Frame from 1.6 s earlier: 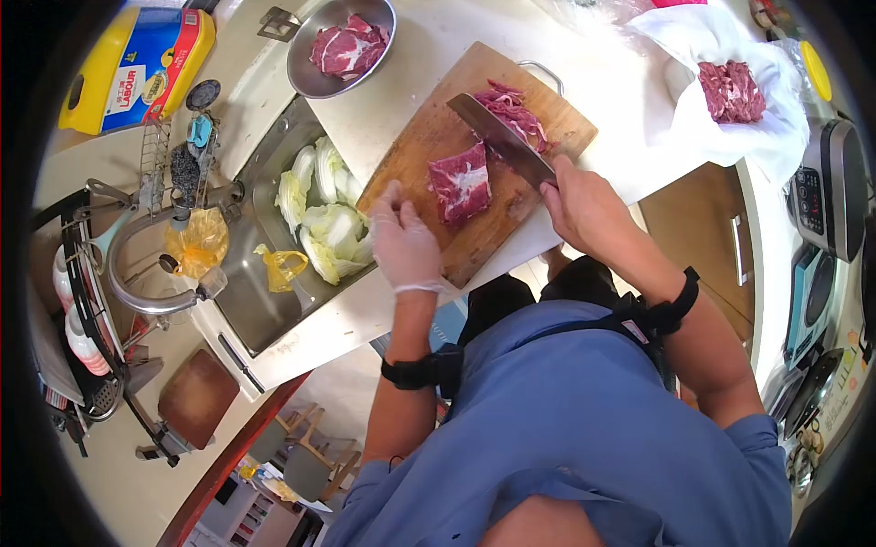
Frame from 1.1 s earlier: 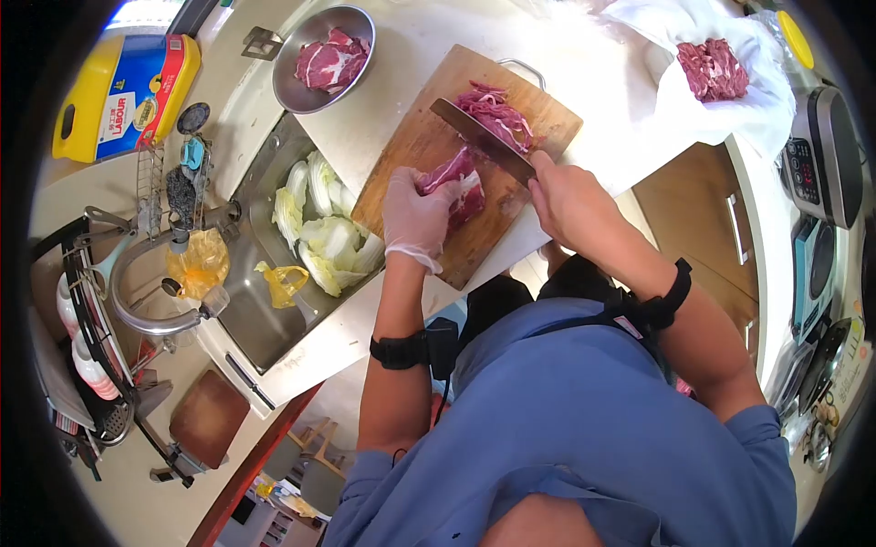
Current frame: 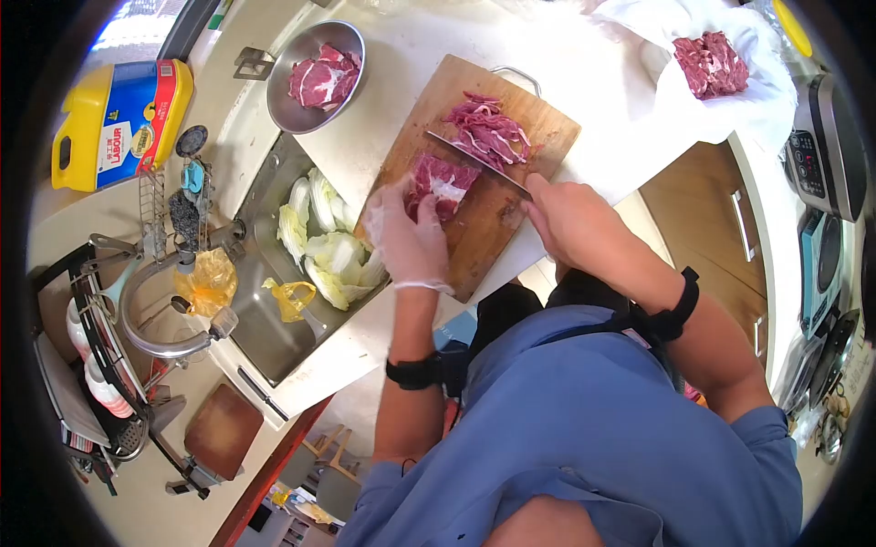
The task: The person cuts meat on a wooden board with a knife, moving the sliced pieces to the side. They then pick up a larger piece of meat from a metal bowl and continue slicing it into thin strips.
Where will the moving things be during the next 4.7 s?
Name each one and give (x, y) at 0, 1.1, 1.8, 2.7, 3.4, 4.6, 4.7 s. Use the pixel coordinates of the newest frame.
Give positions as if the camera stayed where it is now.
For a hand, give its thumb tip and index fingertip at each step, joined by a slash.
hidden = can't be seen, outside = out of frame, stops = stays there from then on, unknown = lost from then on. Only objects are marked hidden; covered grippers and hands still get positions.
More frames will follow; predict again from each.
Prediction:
steel cleaver knife: (479, 160) (456, 185) (464, 183) (469, 147) (410, 164) (421, 173) (408, 166)
left hand: (426, 196)/(404, 180) (441, 173)/(423, 180) (440, 174)/(429, 183) (432, 179)/(425, 188) stops
right hand: (533, 204)/(541, 195) (532, 233)/(531, 220) (539, 223)/(537, 212) (545, 197)/(537, 181) (482, 191)/(481, 181) (503, 208)/(494, 192) (487, 199)/(476, 182)

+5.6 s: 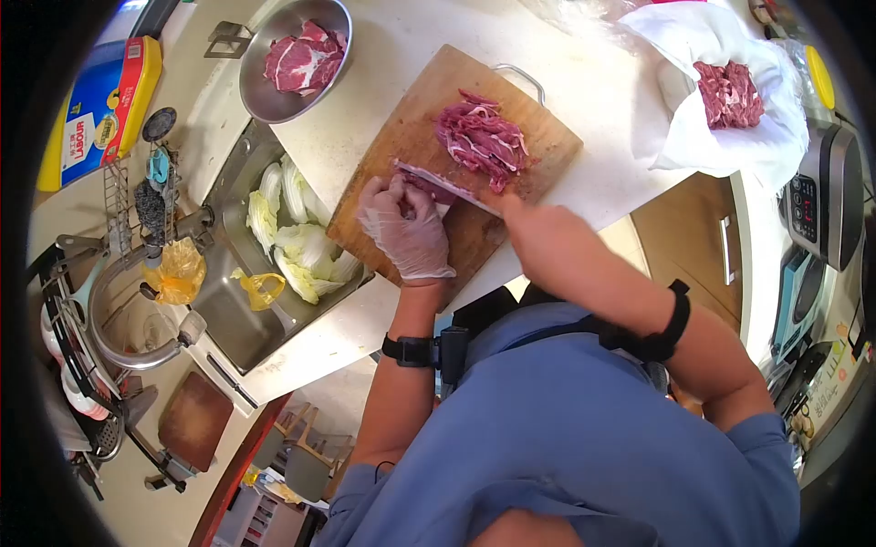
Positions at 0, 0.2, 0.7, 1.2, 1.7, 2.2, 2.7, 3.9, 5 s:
steel cleaver knife: (449, 187) (465, 154) (389, 169) (426, 191) (398, 178) (434, 192) (464, 156) (532, 101) (640, 178)
block of raw meat: (423, 196) (424, 194) (410, 199) (414, 201) (411, 195) (418, 194) (417, 196) hidden (477, 215)
pile of sliced meat strips: (482, 138) (482, 134) (476, 135) (476, 135) (476, 135) (476, 135) (479, 132) (483, 141) (636, 117)
left hand: (409, 187)/(404, 185) (407, 188)/(402, 187) (409, 188)/(403, 184) (411, 189)/(403, 193) (412, 194)/(405, 192) (410, 187)/(403, 194) (406, 188)/(398, 187) (417, 153)/(400, 122) (666, 124)/(652, 77)
right hand: (522, 230)/(519, 219) (538, 213)/(534, 198) (461, 205)/(460, 193) (512, 237)/(509, 223) (485, 221)/(473, 204) (510, 236)/(506, 219) (525, 210)/(531, 202) (586, 164)/(585, 150) (637, 226)/(628, 222)

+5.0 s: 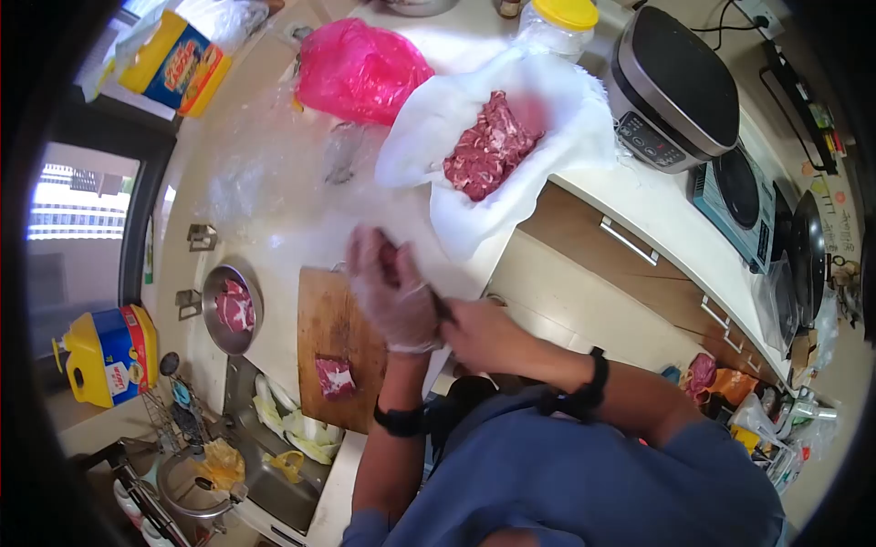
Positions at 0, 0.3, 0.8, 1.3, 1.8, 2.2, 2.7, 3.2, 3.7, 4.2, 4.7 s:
steel cleaver knife: (427, 291) (563, 189) (379, 296) (358, 335) (361, 334) (341, 366) (362, 366) (337, 356) (345, 348) (329, 358) (328, 360)
block of raw meat: (334, 375) (334, 375) (330, 377) (304, 389) (343, 372) (341, 373) (342, 369) (338, 369) (343, 368) (335, 373) (336, 372)
pile of sliced meat strips: (389, 260) (512, 132) hidden hidden hidden hidden hidden hidden hidden hidden hidden
left hand: (406, 248)/(375, 229) (500, 137)/(494, 114) (361, 374)/(331, 360) (313, 391)/(297, 375) (334, 376)/(323, 368) (352, 356)/(339, 358) stops
right hand: (439, 327)/(444, 323) (560, 237)/(550, 248) (434, 325)/(445, 313) (403, 354)/(405, 345) (409, 358)/(416, 350) (401, 389)/(397, 380) (423, 394)/(417, 385) (391, 379)/(390, 370) (405, 373)/(400, 361) (392, 378)/(378, 365) (385, 379)/(379, 368)

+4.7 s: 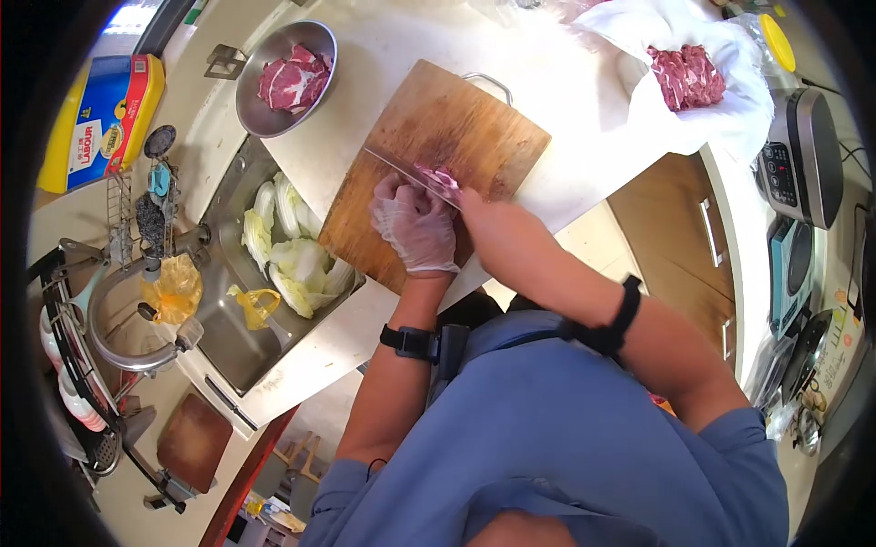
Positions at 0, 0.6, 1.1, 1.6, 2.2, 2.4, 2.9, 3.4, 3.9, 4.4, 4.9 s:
steel cleaver knife: (412, 178) (449, 159) (449, 204) (398, 171) (436, 192) (450, 161) (445, 190) (397, 170) (411, 182) (445, 185) (431, 149)
small pile of sliced meat strips: (441, 178) (441, 178) (441, 178) (441, 178) (441, 178) (441, 178) (441, 178) (441, 178) (441, 178) (441, 178) (455, 151)
left hand: (435, 185)/(425, 184) (426, 183)/(421, 190) (436, 189)/(423, 192) (435, 183)/(422, 184) (427, 185)/(417, 189) (415, 187)/(411, 193) (422, 187)/(417, 193) (420, 184)/(415, 190) (420, 192)/(414, 193) stops
right hand: (481, 232)/(479, 216) (506, 211)/(511, 201) (521, 260)/(518, 243) (471, 219)/(468, 203) (497, 229)/(500, 218) (502, 208)/(514, 202) (511, 243)/(512, 232) (459, 204)/(455, 190) (476, 211)/(479, 204) (505, 225)/(510, 218) (488, 191)/(497, 182)

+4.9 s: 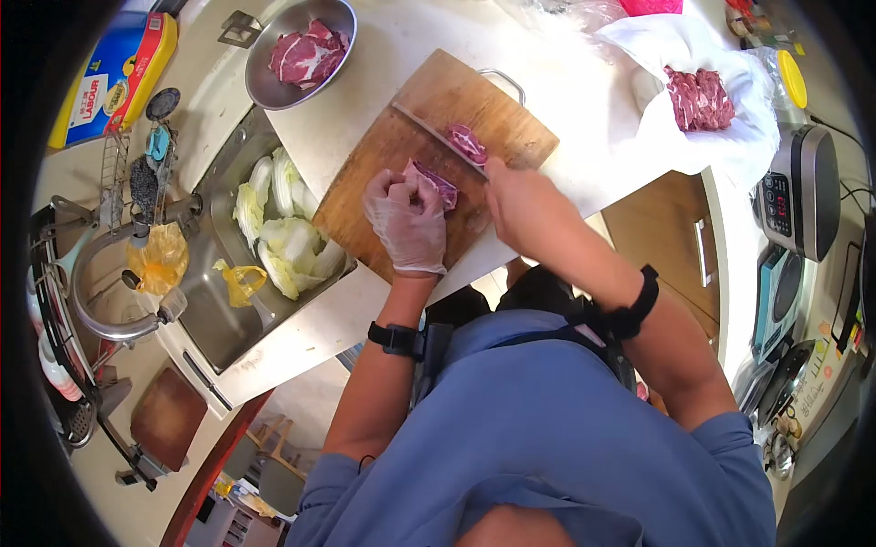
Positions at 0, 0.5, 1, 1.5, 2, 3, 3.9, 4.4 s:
steel cleaver knife: (441, 139) (426, 184) (397, 159) (437, 152) (449, 144) (422, 182) (420, 177) (445, 133)
block of raw meat: (431, 187) (420, 190) (417, 188) (429, 190) (419, 185) (410, 190) (410, 187) (415, 176)
left hand: (422, 183)/(416, 188) (426, 185)/(415, 188) (421, 184)/(414, 190) (421, 181)/(414, 184) (432, 198)/(410, 162) (414, 180)/(403, 179) (419, 181)/(407, 184) (407, 180)/(404, 184)
right hand: (493, 187)/(502, 180) (491, 238)/(490, 227) (462, 209)/(454, 189) (475, 201)/(479, 195) (499, 192)/(509, 185) (489, 236)/(488, 224) (480, 227)/(484, 218) (492, 188)/(502, 183)

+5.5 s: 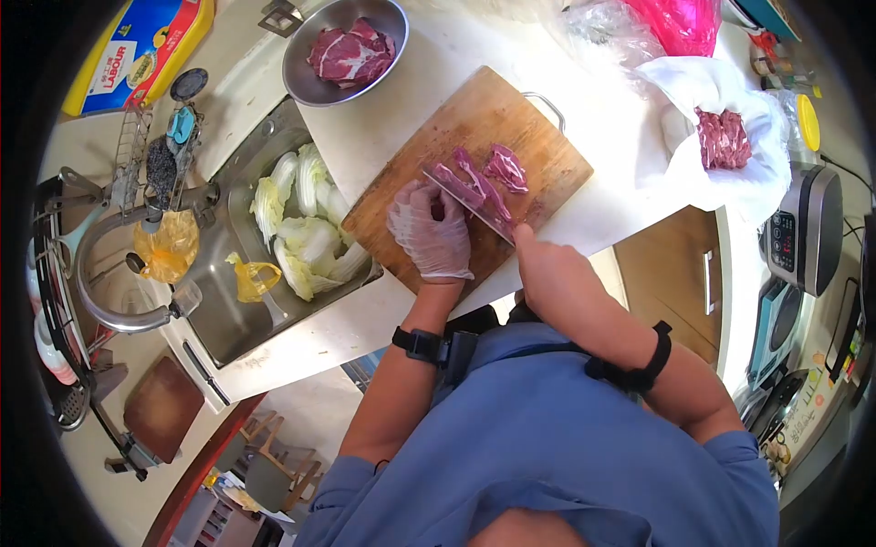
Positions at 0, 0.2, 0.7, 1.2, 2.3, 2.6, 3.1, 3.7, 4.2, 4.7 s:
steel cleaver knife: (469, 204) (453, 190) (416, 161) (457, 173) (477, 153) (456, 174) (482, 167) (489, 161) (450, 195) (435, 173)
right hand: (534, 264)/(530, 250) (515, 247)/(513, 233) (470, 211)/(474, 203) (501, 222)/(504, 208) (527, 217)/(529, 204) (510, 235)/(512, 224) (533, 236)/(534, 219) (530, 229)/(531, 215) (508, 259)/(509, 248) (491, 230)/(486, 211)

